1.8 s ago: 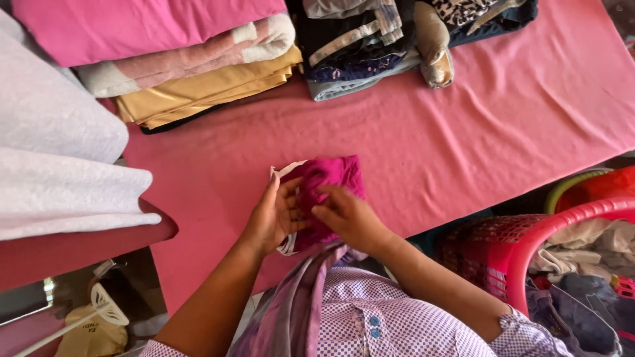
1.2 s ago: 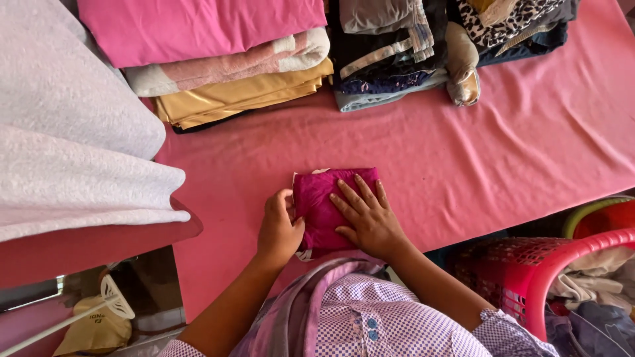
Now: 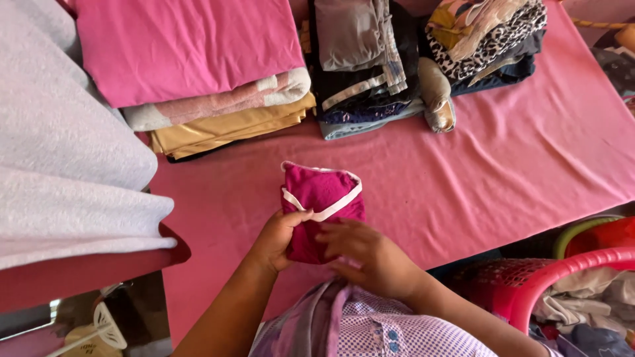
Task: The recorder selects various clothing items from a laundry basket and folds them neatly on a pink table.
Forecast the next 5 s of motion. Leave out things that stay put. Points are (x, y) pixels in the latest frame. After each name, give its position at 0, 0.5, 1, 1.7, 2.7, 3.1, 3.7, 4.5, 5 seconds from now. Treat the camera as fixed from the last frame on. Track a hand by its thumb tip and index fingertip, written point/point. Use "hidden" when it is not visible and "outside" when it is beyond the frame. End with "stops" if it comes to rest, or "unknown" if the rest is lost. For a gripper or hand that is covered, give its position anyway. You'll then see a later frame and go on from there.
magenta garment with white trim: (322, 211) (362, 183) outside (345, 23) (349, 12) stops
beige zip jacket with black stripes: (587, 302) (587, 302) (587, 302) (587, 302) (587, 302) (626, 274) outside (387, 113) (329, 147)
left hand: (309, 210)/(318, 206) (340, 167)/(353, 159) outside (374, 23)/outside (480, 214)/(500, 195) (521, 284)/(559, 251) (532, 287)/(559, 232) (280, 153)/(192, 114) (210, 167)/(193, 139)
right hand: (331, 268)/(329, 255) (387, 168)/(377, 163) outside (396, 54)/(415, 27) (571, 319)/(592, 316) (544, 278)/(572, 240) outside outside unknown

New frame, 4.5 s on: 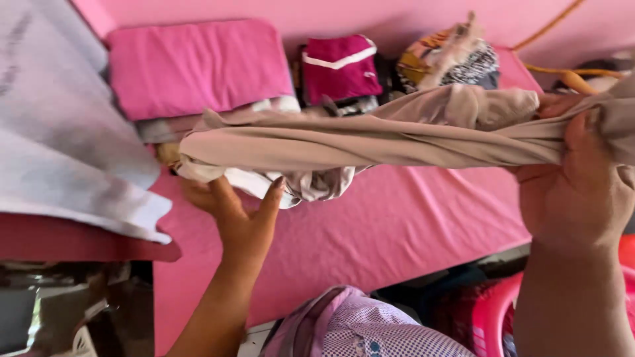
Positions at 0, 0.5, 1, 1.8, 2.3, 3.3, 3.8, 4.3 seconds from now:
beige zip jacket with black stripes: (367, 144) (328, 178) (371, 190) (292, 197) (333, 206) (381, 211) (402, 255) (406, 241)
left hand: (282, 182)/(210, 149) (217, 198)/(205, 173) (281, 214)/(285, 203) (172, 181)/(156, 171) (320, 188)/(322, 171) (378, 205)/(386, 199) (369, 263)/(385, 281) (395, 232)/(389, 229)

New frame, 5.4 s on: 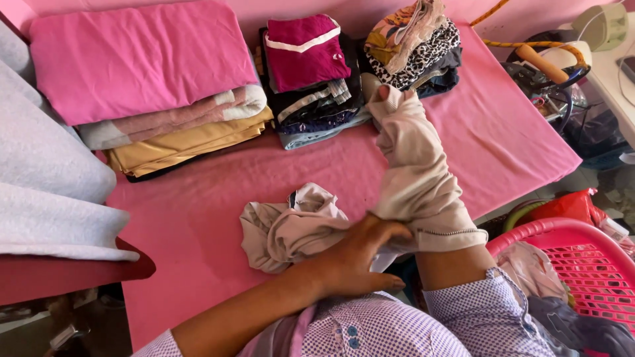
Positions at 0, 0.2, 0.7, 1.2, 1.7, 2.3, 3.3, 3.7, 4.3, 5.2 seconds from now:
beige zip jacket with black stripes: (392, 198) (385, 188) (316, 169) (327, 162) (331, 183) (416, 168) (341, 212) (396, 204) (410, 222) (426, 213)
left hand: (400, 289)/(407, 245) (396, 248)/(392, 203) (183, 116)/(178, 113) (137, 118)/(138, 99) (168, 138)/(181, 133) (389, 173)/(377, 85) (323, 171)/(345, 177) (467, 291)/(469, 302) (384, 186)/(363, 183) (413, 272)/(402, 270)
right hand: (374, 103)/(380, 107) (374, 124)/(379, 126) (346, 175)/(350, 171) (324, 226)/(325, 220) (329, 226)/(325, 214) (319, 215)/(313, 203) (369, 190)/(351, 187) (343, 205)/(332, 196) (345, 185)/(342, 173) (373, 116)/(372, 121)

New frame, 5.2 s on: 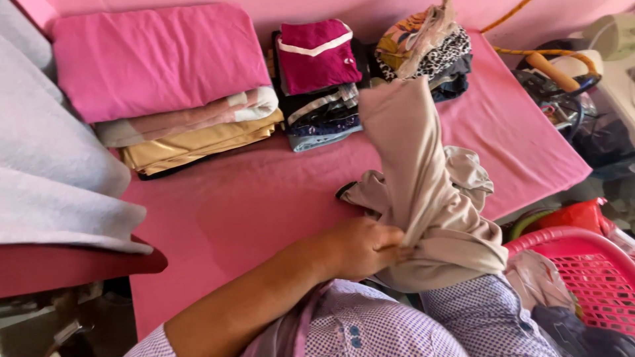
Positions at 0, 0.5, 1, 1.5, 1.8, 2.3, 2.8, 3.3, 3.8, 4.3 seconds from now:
beige zip jacket with black stripes: (427, 203) (390, 176) (332, 146) (269, 103) (296, 155) (336, 151) (340, 182) (322, 189) (328, 182) (331, 180)
left hand: (413, 260)/(402, 259) (421, 207)/(419, 188) (160, 121)/(182, 108) (156, 135)/(157, 81) (236, 99)/(237, 69) (336, 143)/(316, 128) (222, 252)/(207, 251) (211, 235)/(198, 230) (223, 232)/(212, 227) (279, 261)/(271, 255)
right hand: (377, 108)/(376, 113) (366, 120)/(365, 121) (361, 173)/(359, 171) (367, 197)/(364, 193) (382, 201)/(378, 195) (417, 184)/(411, 174) (346, 253)/(335, 249) (351, 252)/(341, 253) (355, 256)/(351, 249) (344, 253)/(339, 249)

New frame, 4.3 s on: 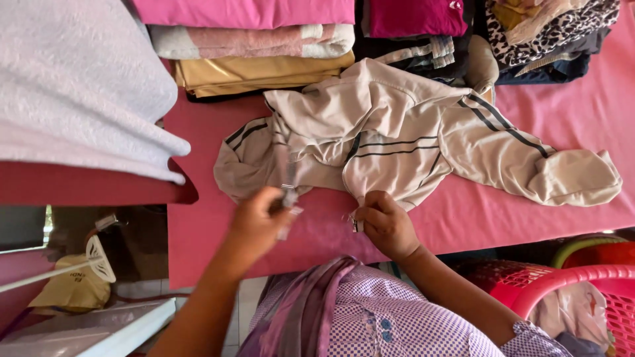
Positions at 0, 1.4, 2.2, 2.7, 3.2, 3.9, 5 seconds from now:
left hand: (293, 210)/(286, 202) (342, 235)/(332, 238) (321, 236)/(320, 239) (314, 209)/(317, 214) (331, 214)/(333, 221) (334, 217)/(315, 223) (336, 224)/(325, 241)
right hand: (364, 220)/(360, 215) (350, 228)/(350, 219) (350, 232)/(350, 228) (347, 233)/(346, 229) (349, 225)/(348, 223) (348, 227)/(347, 226) (350, 217)/(346, 218)

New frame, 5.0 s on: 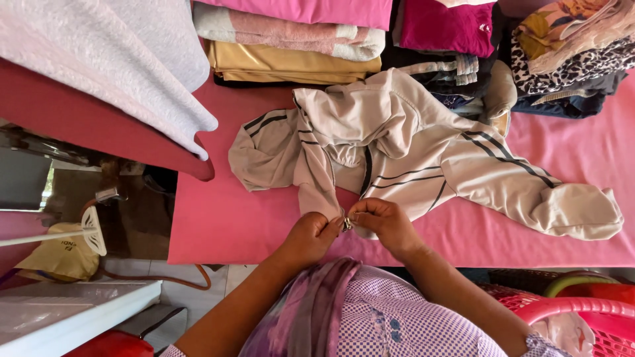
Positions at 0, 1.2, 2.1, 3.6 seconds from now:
beige zip jacket with black stripes: (385, 151) (382, 149) (383, 147) (325, 154)
left hand: (341, 222)/(327, 238) (333, 216)/(333, 235) (327, 230)/(327, 241) (260, 173)/(288, 146)
right hand: (356, 217)/(351, 217) (343, 213)/(345, 214) (331, 224)/(343, 221) (431, 106)/(439, 106)

